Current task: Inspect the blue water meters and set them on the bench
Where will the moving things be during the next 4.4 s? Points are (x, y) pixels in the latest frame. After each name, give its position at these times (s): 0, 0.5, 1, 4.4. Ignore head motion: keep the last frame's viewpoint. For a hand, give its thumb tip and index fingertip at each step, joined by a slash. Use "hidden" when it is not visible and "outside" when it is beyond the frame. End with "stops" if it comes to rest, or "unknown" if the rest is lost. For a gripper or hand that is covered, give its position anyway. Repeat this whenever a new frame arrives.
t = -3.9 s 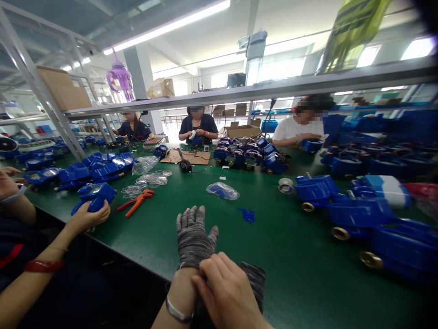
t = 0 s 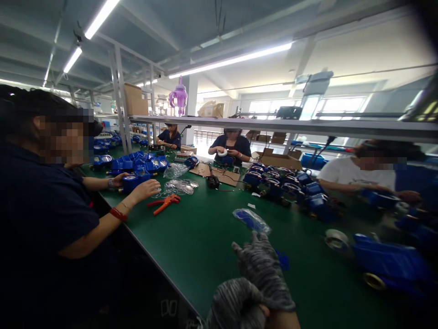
left hand: (225, 242)/(229, 235) (245, 259)/(244, 247) (280, 322)/(279, 318) (279, 284)/(273, 267)

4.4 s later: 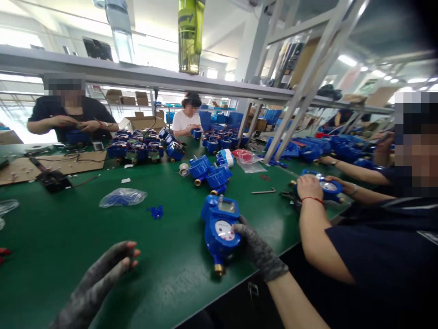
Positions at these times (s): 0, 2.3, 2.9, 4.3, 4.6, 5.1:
blue water meter: (222, 230) (132, 254) (128, 254) stops
right hand: (220, 225)/(218, 211) (148, 237)/(149, 238) (146, 252)/(147, 245) (164, 221)/(166, 222) (169, 220)/(168, 219) (172, 219)/(170, 221)

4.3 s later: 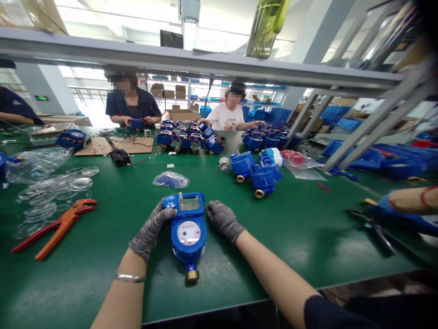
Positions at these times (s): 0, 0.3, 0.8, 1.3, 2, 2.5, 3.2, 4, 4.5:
right hand: (208, 209)/(208, 210) (212, 209)/(210, 208) (215, 209)/(212, 210) (217, 209)/(216, 211) (222, 213)/(221, 213) (224, 216)/(223, 217) (187, 218)/(186, 218) (174, 228)/(170, 225) (184, 219)/(183, 217)

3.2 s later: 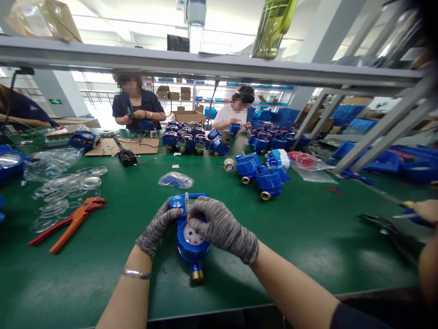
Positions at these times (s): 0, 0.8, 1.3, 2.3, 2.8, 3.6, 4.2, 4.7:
blue water meter: (192, 232) (193, 231) (194, 233) (184, 244) stops
left hand: (183, 209)/(185, 197) (183, 210)/(185, 197) (184, 212)/(186, 201) (176, 249)/(166, 231) (175, 253)/(167, 235) (173, 255)/(165, 240) (174, 253)/(165, 238) (166, 248)/(161, 236)
right hand: (193, 219)/(191, 218) (180, 227)/(176, 224) (190, 219)/(189, 217) (208, 211)/(206, 212) (222, 211)/(220, 213) (206, 219)/(204, 220) (209, 226)/(203, 223) (203, 227)/(200, 222)

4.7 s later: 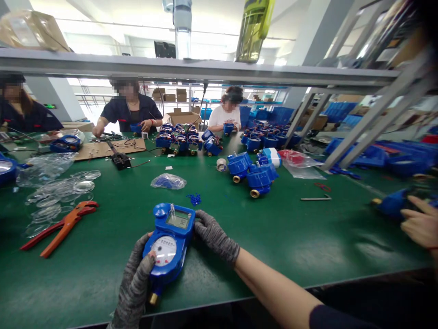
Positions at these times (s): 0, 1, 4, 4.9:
blue water meter: (169, 242) (165, 263) (73, 232) (73, 232)
blue water meter: (405, 207) (405, 207) (243, 229) (151, 255)
left hand: (152, 246)/(150, 236) (154, 229)/(156, 220) (173, 249)/(155, 225) (166, 254)/(147, 230)
right hand: (191, 225)/(189, 221) (204, 218)/(203, 218) (247, 230)/(239, 213) (201, 205)/(202, 207)

